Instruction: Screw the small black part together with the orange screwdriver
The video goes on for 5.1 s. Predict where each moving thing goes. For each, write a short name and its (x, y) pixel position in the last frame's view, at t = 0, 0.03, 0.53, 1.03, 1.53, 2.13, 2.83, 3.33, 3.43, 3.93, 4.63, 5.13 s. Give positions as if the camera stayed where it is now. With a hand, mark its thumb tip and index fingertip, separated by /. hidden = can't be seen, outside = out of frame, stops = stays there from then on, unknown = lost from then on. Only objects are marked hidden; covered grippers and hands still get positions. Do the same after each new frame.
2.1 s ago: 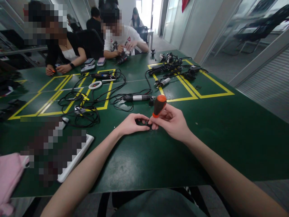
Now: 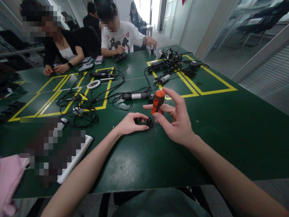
orange and black screwdriver: (158, 104) (157, 104) (157, 105) (161, 108) (156, 112) (157, 107) (149, 101) (153, 107) (154, 101) (152, 93) (149, 96) (149, 96)
small black part: (147, 122) (147, 122) (148, 123) (143, 122) (138, 121) (147, 123) (147, 123) (147, 123) (147, 123) (145, 117) stops
right hand: (152, 114)/(157, 88) (152, 115)/(157, 87) (149, 114)/(145, 98) (148, 112)/(152, 108) (139, 121)/(156, 114) (147, 104)/(155, 103) (145, 102)/(133, 105) (143, 96)/(142, 96) (146, 102)/(140, 99) (140, 90)/(145, 89) (147, 105)/(150, 101) (151, 109)/(150, 108)

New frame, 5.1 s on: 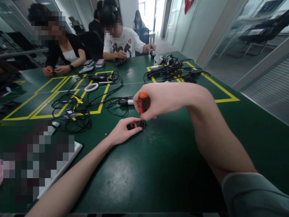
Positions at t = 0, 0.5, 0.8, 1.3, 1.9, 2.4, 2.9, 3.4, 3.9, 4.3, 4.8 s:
orange and black screwdriver: (144, 104) (142, 104) (142, 104) (144, 103) (142, 104) (144, 104) (146, 102) (145, 101) (146, 100) (142, 99) (134, 98)
small black part: (140, 125) (141, 125) (141, 125) (141, 125) (143, 125) (143, 125) (146, 125) stops
left hand: (142, 129)/(142, 125) (142, 128)/(142, 127) (142, 128)/(141, 127) (142, 129)/(142, 125) (136, 118)/(138, 106) (147, 100)/(147, 91) (154, 102)/(158, 89) (149, 104)/(161, 87) (149, 108)/(161, 85) (146, 107)/(154, 88) (139, 101)/(149, 82)
right hand: (145, 118)/(144, 117) (144, 121)/(143, 117) (147, 120)/(139, 114) (148, 120)/(143, 116) (145, 121)/(143, 118) (145, 120)/(139, 116) (141, 131)/(136, 125) (142, 132)/(141, 125) (141, 131)/(141, 123) stops

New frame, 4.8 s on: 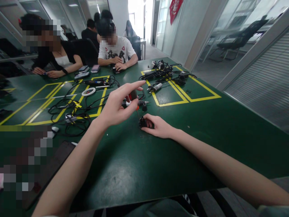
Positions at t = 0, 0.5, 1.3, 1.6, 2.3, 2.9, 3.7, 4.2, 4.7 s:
orange and black screwdriver: (134, 99) (135, 100) (136, 101) (137, 101) (138, 100) stops
left hand: (138, 101)/(146, 84) (140, 101)/(145, 90) (140, 100)/(147, 85) (142, 101)/(149, 86) (143, 101)/(150, 82) (144, 101)/(149, 82) (147, 102)/(149, 90) (143, 101)/(149, 85) (142, 100)/(148, 81)
right hand: (141, 129)/(141, 123) (138, 128)/(137, 122) (140, 126)/(138, 123) (140, 127)/(138, 122) (140, 141)/(141, 138) (149, 128)/(149, 129) (144, 117)/(138, 119) (144, 120)/(140, 120) (145, 121)/(141, 122)

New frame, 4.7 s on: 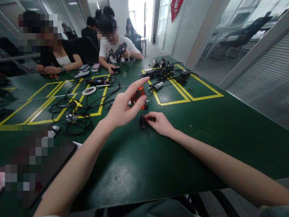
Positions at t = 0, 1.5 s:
right hand: (146, 120)/(142, 121) (142, 127)/(139, 120)

